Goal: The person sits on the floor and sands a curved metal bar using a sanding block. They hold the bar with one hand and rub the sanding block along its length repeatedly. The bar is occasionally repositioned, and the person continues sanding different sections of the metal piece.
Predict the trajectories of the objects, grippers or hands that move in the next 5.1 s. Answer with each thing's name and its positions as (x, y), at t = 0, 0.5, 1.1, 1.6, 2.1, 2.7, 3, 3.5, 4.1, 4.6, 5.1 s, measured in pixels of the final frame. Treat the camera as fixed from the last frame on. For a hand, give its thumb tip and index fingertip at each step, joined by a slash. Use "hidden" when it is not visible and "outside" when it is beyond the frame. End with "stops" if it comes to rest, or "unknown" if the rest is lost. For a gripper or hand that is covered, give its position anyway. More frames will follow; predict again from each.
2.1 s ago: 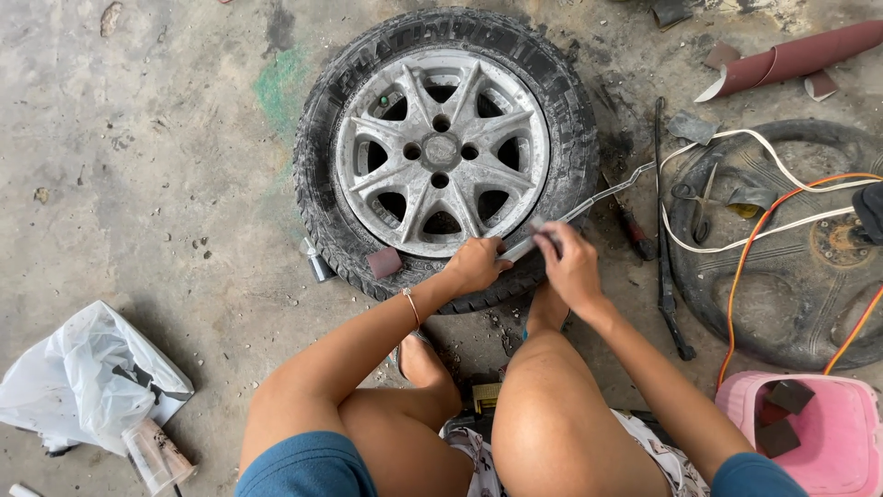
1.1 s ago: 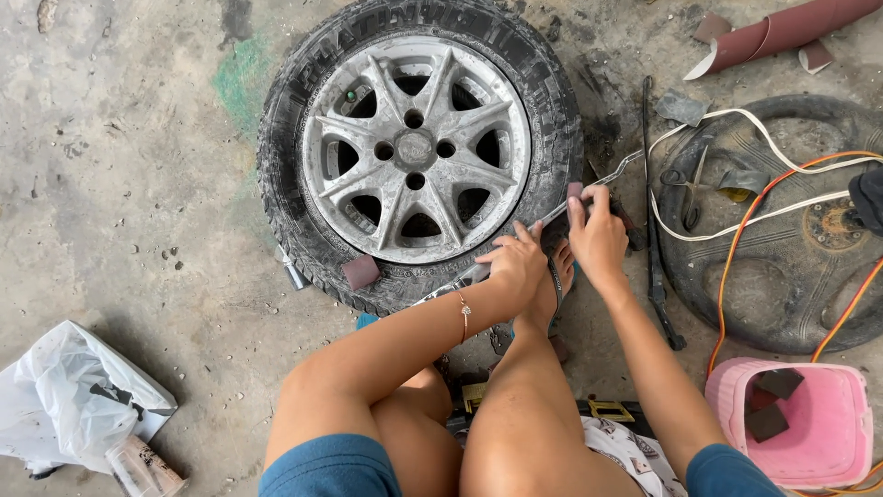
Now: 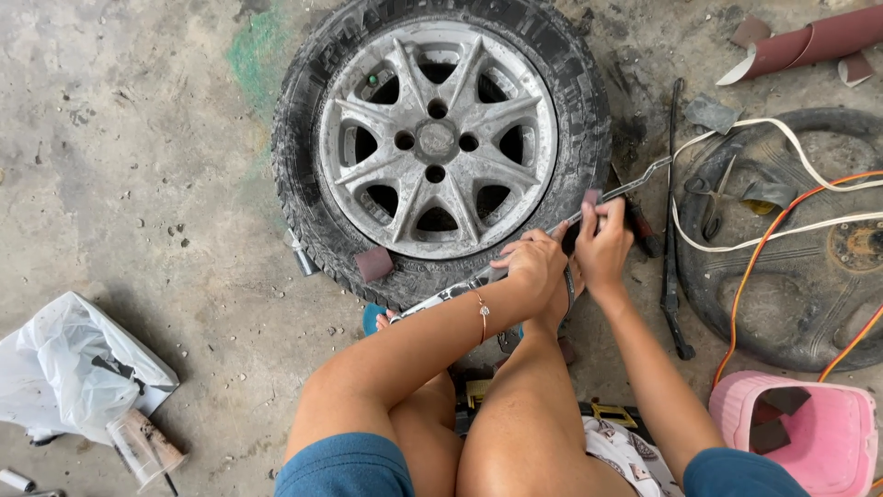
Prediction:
folded maroon sandpaper piece: (592, 200) (584, 205) (581, 203) (580, 210) (583, 205) (581, 210) (583, 208) (595, 193) (606, 185) (607, 185) (603, 194)
right hand: (586, 207)/(593, 215) (579, 210)/(589, 219) (577, 209)/(587, 217) (576, 216)/(586, 225) (577, 210)/(586, 219) (578, 215)/(588, 225) (579, 212)/(589, 221) (591, 198)/(600, 205) (603, 189)/(613, 198) (605, 189)/(616, 195) (601, 200)/(611, 208)

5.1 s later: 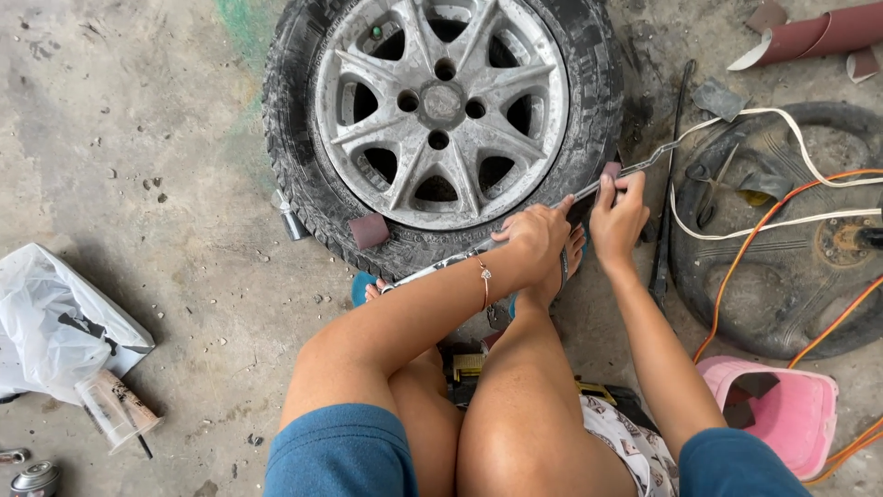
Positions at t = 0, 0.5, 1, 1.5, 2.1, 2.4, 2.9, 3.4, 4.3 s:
folded maroon sandpaper piece: (611, 171) (607, 172) (620, 161) (615, 165) (605, 174) (600, 178) (603, 170) (597, 173) (589, 185)
right hand: (608, 177)/(617, 186) (600, 176)/(609, 186) (615, 164)/(624, 173) (609, 167)/(619, 176) (599, 182)/(609, 189) (593, 186)/(603, 194) (598, 173)/(605, 183) (593, 177)/(599, 188) (582, 192)/(593, 202)

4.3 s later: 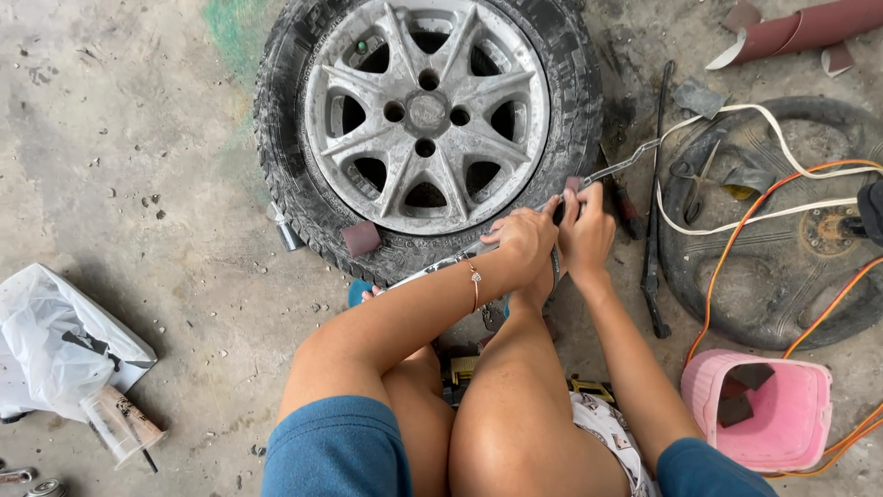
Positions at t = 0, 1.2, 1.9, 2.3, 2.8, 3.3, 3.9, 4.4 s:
folded maroon sandpaper piece: (573, 185) (571, 186) (583, 175) (591, 161) (590, 170) (602, 164) (597, 162) (586, 167)
left hand: (524, 241)/(551, 197) (529, 237)/(551, 194) (529, 244)/(553, 194) (527, 245)/(553, 192) (538, 245)/(553, 193) (561, 247)/(556, 195) (561, 244)/(554, 195) (545, 231)/(540, 194)
right hand: (566, 191)/(577, 201) (566, 193)/(578, 202) (578, 180)/(589, 187) (587, 166)/(597, 175) (585, 177)/(596, 185) (598, 168)/(608, 176) (593, 170)/(604, 176) (576, 176)/(591, 181)

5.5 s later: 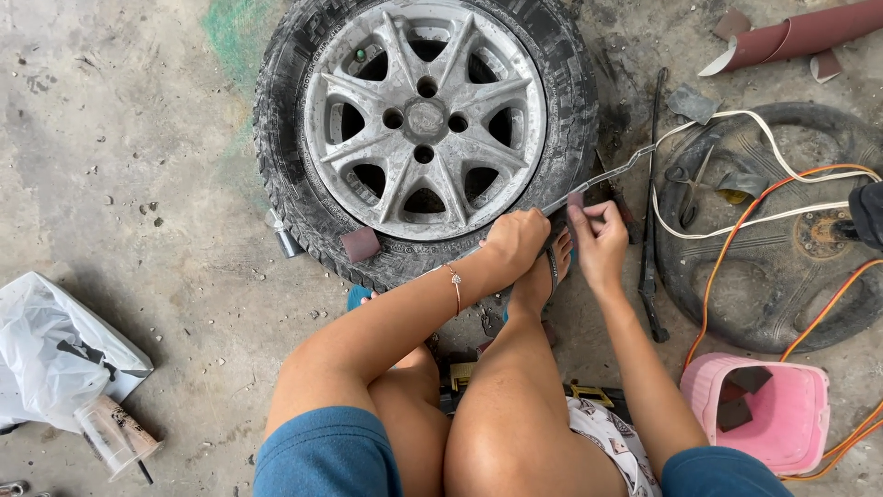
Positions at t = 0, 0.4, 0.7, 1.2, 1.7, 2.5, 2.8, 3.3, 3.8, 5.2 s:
folded maroon sandpaper piece: (575, 202) (602, 168) (610, 170) (612, 203) (598, 221) (598, 233) (583, 216) (580, 213) (584, 230) (587, 225)
left hand: (522, 229)/(530, 229) (510, 228)/(516, 224) (506, 220)/(513, 209) (508, 222)/(514, 209) (513, 218)/(516, 209) (517, 214)/(518, 211) (520, 214)/(523, 215) (519, 214)/(523, 215) (518, 217)/(523, 214) (519, 217)/(527, 207)
right hand: (576, 209)/(586, 215) (596, 176)/(609, 183) (605, 177)/(617, 185) (613, 193)/(618, 206) (613, 209)/(611, 220) (601, 212)/(608, 217) (579, 205)/(590, 194) (567, 207)/(576, 208) (585, 207)/(578, 206) (588, 202)/(576, 198)

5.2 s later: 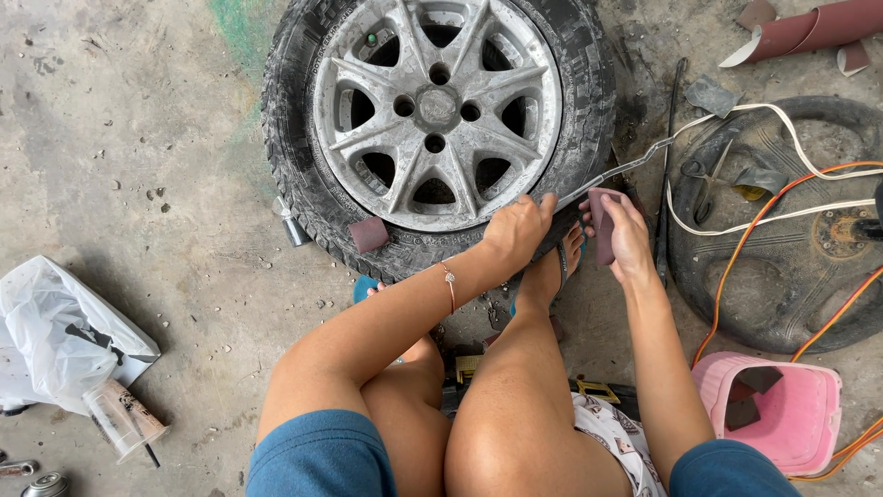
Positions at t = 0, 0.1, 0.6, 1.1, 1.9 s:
folded maroon sandpaper piece: (602, 221) (601, 218) (593, 202) stops
left hand: (531, 211)/(540, 201) (534, 215)/(553, 196) (536, 235)/(551, 204) stops
right hand: (604, 197)/(591, 193) (600, 197)/(591, 193) (582, 198)/(593, 191) (580, 196)/(579, 210) (586, 194)/(579, 214)

